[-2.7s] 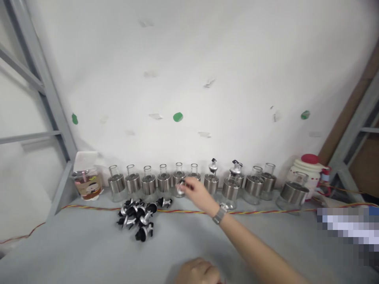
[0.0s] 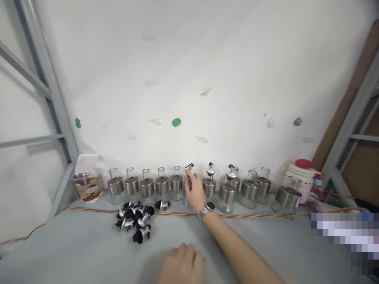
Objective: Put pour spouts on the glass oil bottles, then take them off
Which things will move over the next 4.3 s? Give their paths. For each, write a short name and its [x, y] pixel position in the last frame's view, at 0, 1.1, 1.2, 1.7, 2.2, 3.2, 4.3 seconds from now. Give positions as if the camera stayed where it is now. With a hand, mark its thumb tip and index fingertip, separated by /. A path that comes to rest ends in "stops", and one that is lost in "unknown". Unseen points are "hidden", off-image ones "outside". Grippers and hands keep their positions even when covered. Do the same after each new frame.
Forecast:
silver and black pour spout: hidden [153, 167] [159, 166] [160, 165] [162, 163] [160, 168] [162, 170]

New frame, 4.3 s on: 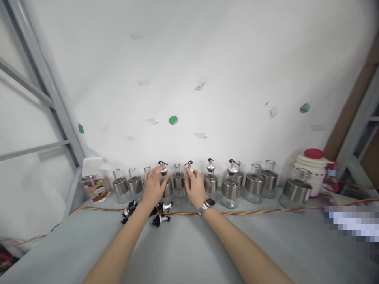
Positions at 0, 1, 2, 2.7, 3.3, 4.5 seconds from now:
silver and black pour spout: hidden hidden hidden [154, 181] [146, 163] [148, 165]
left hand: [168, 176]/[166, 166] [168, 171]/[166, 168] [169, 206]/[167, 200] [156, 180]/[154, 170] [149, 163]/[147, 163] [154, 173]/[152, 163]

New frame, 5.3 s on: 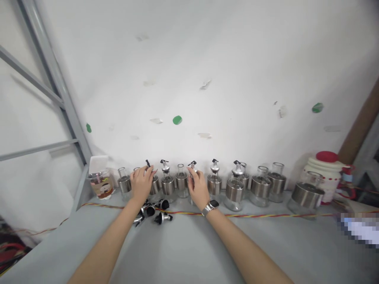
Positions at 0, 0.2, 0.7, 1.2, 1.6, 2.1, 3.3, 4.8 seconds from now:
silver and black pour spout: hidden hidden hidden hidden hidden [133, 171] [124, 166] [136, 167]
left hand: [155, 173]/[154, 167] [155, 172]/[155, 168] [155, 174]/[155, 162] [151, 218]/[154, 207] [154, 213]/[157, 205] [136, 172]/[138, 166] [126, 163]/[124, 163] [138, 173]/[140, 168]

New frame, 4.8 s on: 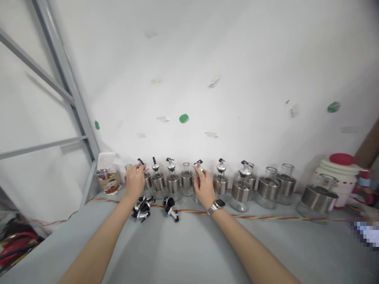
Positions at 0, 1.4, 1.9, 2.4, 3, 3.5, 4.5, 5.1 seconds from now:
silver and black pour spout: hidden hidden [119, 160] [125, 162] [128, 161] [129, 164] stops
left hand: [144, 170]/[146, 166] [161, 212]/[169, 211] [123, 159]/[120, 158] [127, 161]/[126, 163] [130, 165]/[133, 160] [133, 171]/[133, 164] unknown

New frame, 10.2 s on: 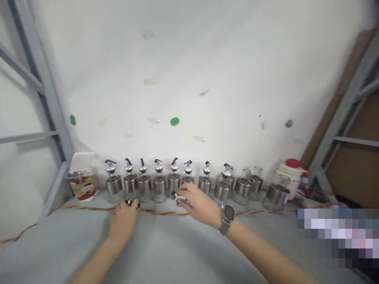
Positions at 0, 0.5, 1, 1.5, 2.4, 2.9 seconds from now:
silver and black pour spout: [178, 198] [250, 167] [247, 166] [246, 167] [247, 172] [247, 172]
bunch of pour spouts: [129, 204] [133, 202] [135, 200] [138, 197] [176, 239] [183, 252]
silver and black pour spout: hidden hidden hidden hidden [178, 226] [188, 235]
right hand: [182, 204]/[179, 198] [250, 164]/[249, 164] [244, 167]/[249, 163] [242, 174]/[241, 167] [247, 180]/[243, 172] [200, 239]/[196, 226]

